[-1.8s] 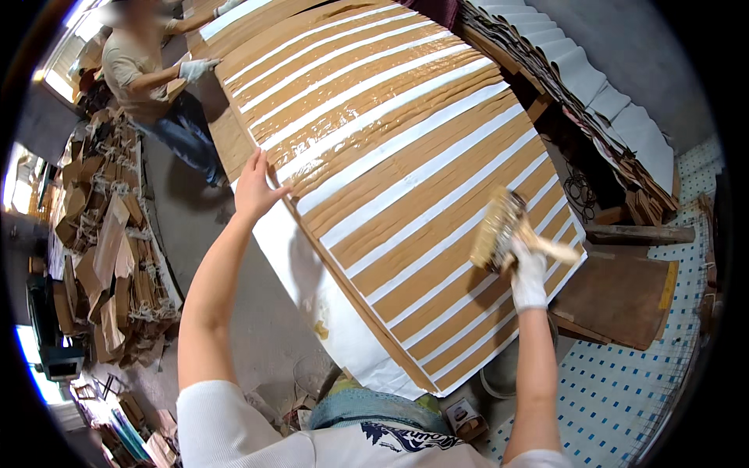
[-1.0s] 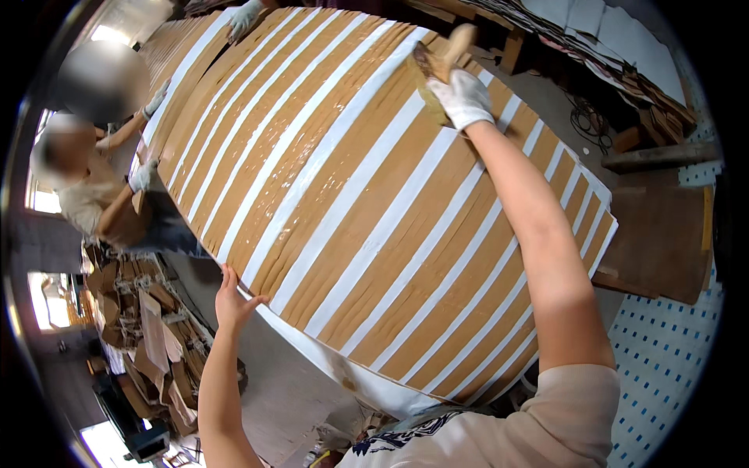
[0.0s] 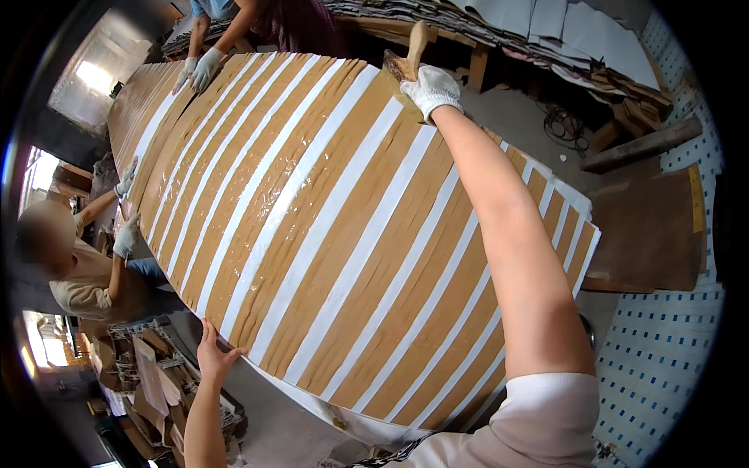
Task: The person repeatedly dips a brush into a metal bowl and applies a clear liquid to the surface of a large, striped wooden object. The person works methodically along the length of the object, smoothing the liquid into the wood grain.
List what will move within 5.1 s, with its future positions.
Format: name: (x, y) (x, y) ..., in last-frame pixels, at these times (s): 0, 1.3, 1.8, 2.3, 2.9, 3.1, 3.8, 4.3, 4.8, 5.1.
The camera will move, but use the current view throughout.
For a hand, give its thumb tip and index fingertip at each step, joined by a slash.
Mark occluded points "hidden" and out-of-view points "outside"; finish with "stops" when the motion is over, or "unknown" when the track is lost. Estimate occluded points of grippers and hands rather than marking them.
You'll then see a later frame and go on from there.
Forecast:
wide wooden-handled brush: (406, 73) (261, 355) (262, 345) (293, 314) (367, 144) (433, 87) (439, 90) (336, 339) (321, 385) (289, 385)
left hand: (245, 353)/(206, 317) (246, 352)/(215, 310) (227, 331)/(220, 316) (242, 349)/(206, 317) (239, 355)/(205, 322) (239, 352)/(207, 319) (240, 353)/(209, 322) (240, 347)/(213, 325) (248, 337)/(220, 332) (250, 336)/(223, 325)
right hand: (394, 83)/(411, 79) (277, 354)/(268, 339) (281, 357)/(275, 339) (305, 318)/(310, 307) (376, 171)/(393, 168) (425, 108)/(442, 109) (427, 114)/(441, 104) (338, 353)/(346, 346) (325, 394)/(325, 382) (317, 383)/(305, 368)

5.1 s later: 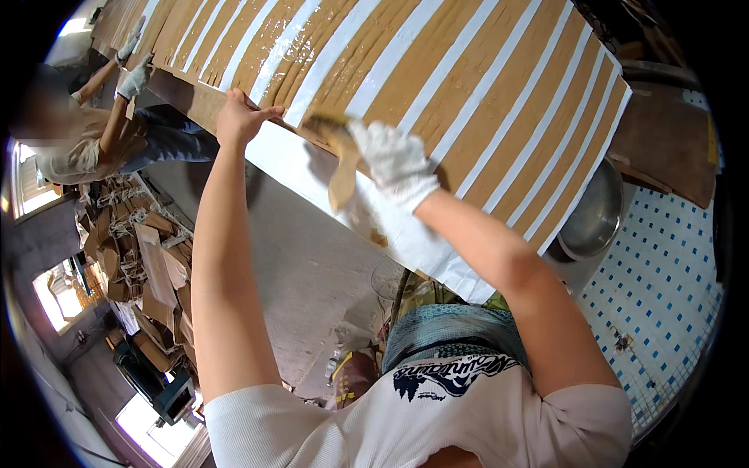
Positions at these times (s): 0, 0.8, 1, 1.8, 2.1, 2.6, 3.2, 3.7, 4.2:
wide wooden-handled brush: (337, 143) outside (438, 65) outside outside outside (444, 17) (495, 25) (387, 66)
left hand: (283, 111)/(249, 106) (266, 122)/(235, 101) (263, 125)/(229, 102) (254, 137)/(227, 111) (260, 130)/(227, 106) (261, 134)/(231, 108) (263, 128)/(232, 104) (273, 116)/(232, 94) (270, 126)/(228, 94)
right hand: (375, 136)/(362, 115) (503, 11)/(511, 23) (460, 51)/(465, 59) outside outside outside (472, 19)/(476, 21) (487, 46)/(497, 48) (391, 86)/(395, 60)

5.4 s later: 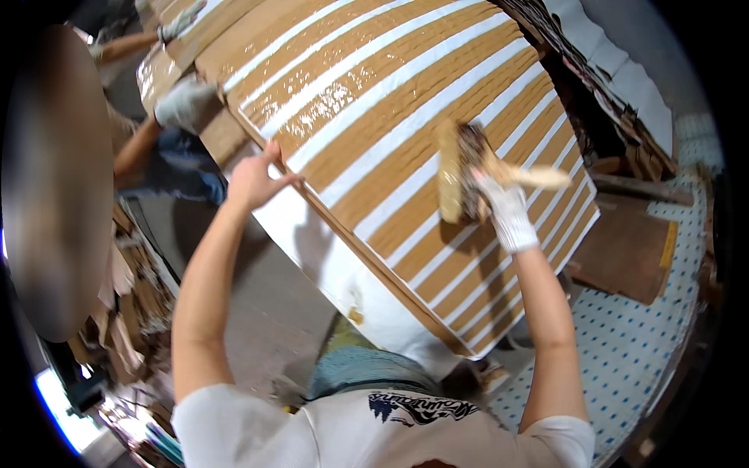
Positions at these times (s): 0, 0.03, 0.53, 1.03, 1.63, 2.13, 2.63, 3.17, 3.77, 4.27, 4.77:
wide wooden-handled brush: (480, 171) (457, 153) (538, 178) (407, 23) outside (504, 16) (568, 128) (448, 43) (414, 68) (527, 160) (501, 221)
left hand: (294, 179)/(276, 150) (296, 178)/(275, 155) (292, 183)/(274, 151) (287, 183)/(268, 151) (282, 189)/(263, 155) (281, 183)/(267, 148) stops
right hand: (466, 184)/(466, 174) (453, 160)/(453, 152) (536, 177)/(538, 193) (401, 28)/(410, 36) outside/(458, 5) (500, 12)/(498, 19) (572, 121)/(575, 131) (438, 47)/(440, 63) (418, 66)/(419, 91) (516, 154)/(511, 168) (496, 212)/(492, 223)

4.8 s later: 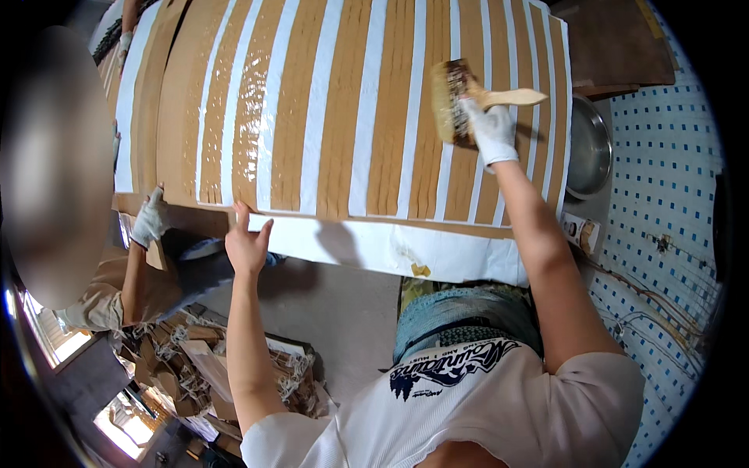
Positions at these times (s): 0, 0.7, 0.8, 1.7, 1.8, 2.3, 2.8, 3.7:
wide wooden-handled brush: (468, 102) (516, 159) (532, 164) (576, 153) (578, 155) (596, 157) (469, 120) outside
left hand: (271, 221)/(243, 203) (276, 226)/(240, 229) (321, 218)/(281, 217) (427, 225)/(382, 213) (432, 226)/(388, 216) (455, 217)/(404, 206) (455, 225)/(406, 215) (458, 233)/(407, 219)
right hand: (455, 99)/(463, 109) (510, 167)/(516, 175) (526, 168)/(529, 173) (578, 156)/(576, 163) (578, 159)/(578, 164) (599, 159)/(597, 158) (482, 125)/(476, 109) outside

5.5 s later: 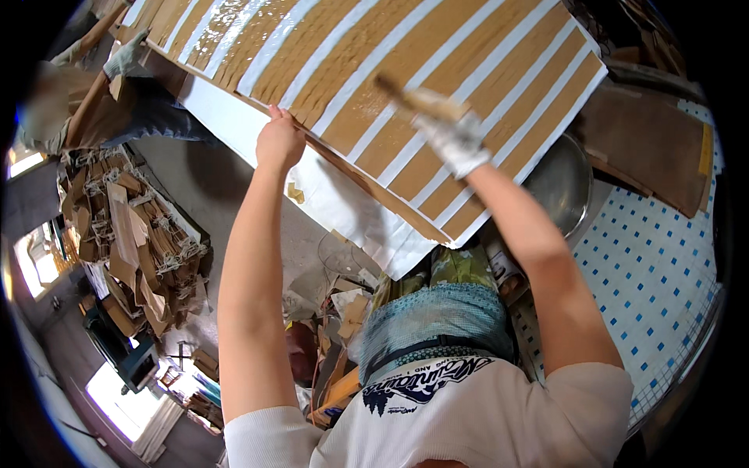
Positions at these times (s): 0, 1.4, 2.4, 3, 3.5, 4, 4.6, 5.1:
wide wooden-handled brush: (415, 101) outside outside (422, 142) (380, 193) (375, 199) (446, 136) (569, 15)
left hand: (296, 132)/(282, 112) (314, 160)/(265, 124) (318, 165)/(268, 129) (312, 153)/(268, 118) (325, 150)/(273, 106) (328, 148)/(274, 106) (314, 152)/(270, 112) (313, 163)/(266, 117)
right hand: (425, 110)/(415, 95) outside outside (443, 125)/(441, 126) (413, 184)/(405, 161) (403, 188)/(397, 169) (462, 137)/(459, 125) (564, 20)/(570, 28)

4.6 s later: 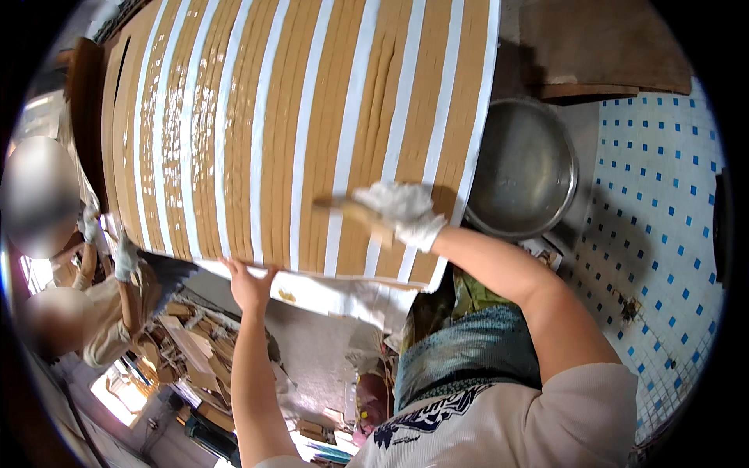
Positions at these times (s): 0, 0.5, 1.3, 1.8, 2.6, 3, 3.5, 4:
wide wooden-handled brush: (355, 213) outside outside outside outside (207, 27) (397, 54) (253, 89)
left hand: (277, 267)/(229, 254) (280, 276)/(228, 260) (284, 276)/(230, 263) (290, 276)/(235, 264) stops
right hand: (371, 204)/(363, 192) outside outside outside outside (211, 14)/(210, 10) (395, 48)/(377, 45) (251, 78)/(234, 78)

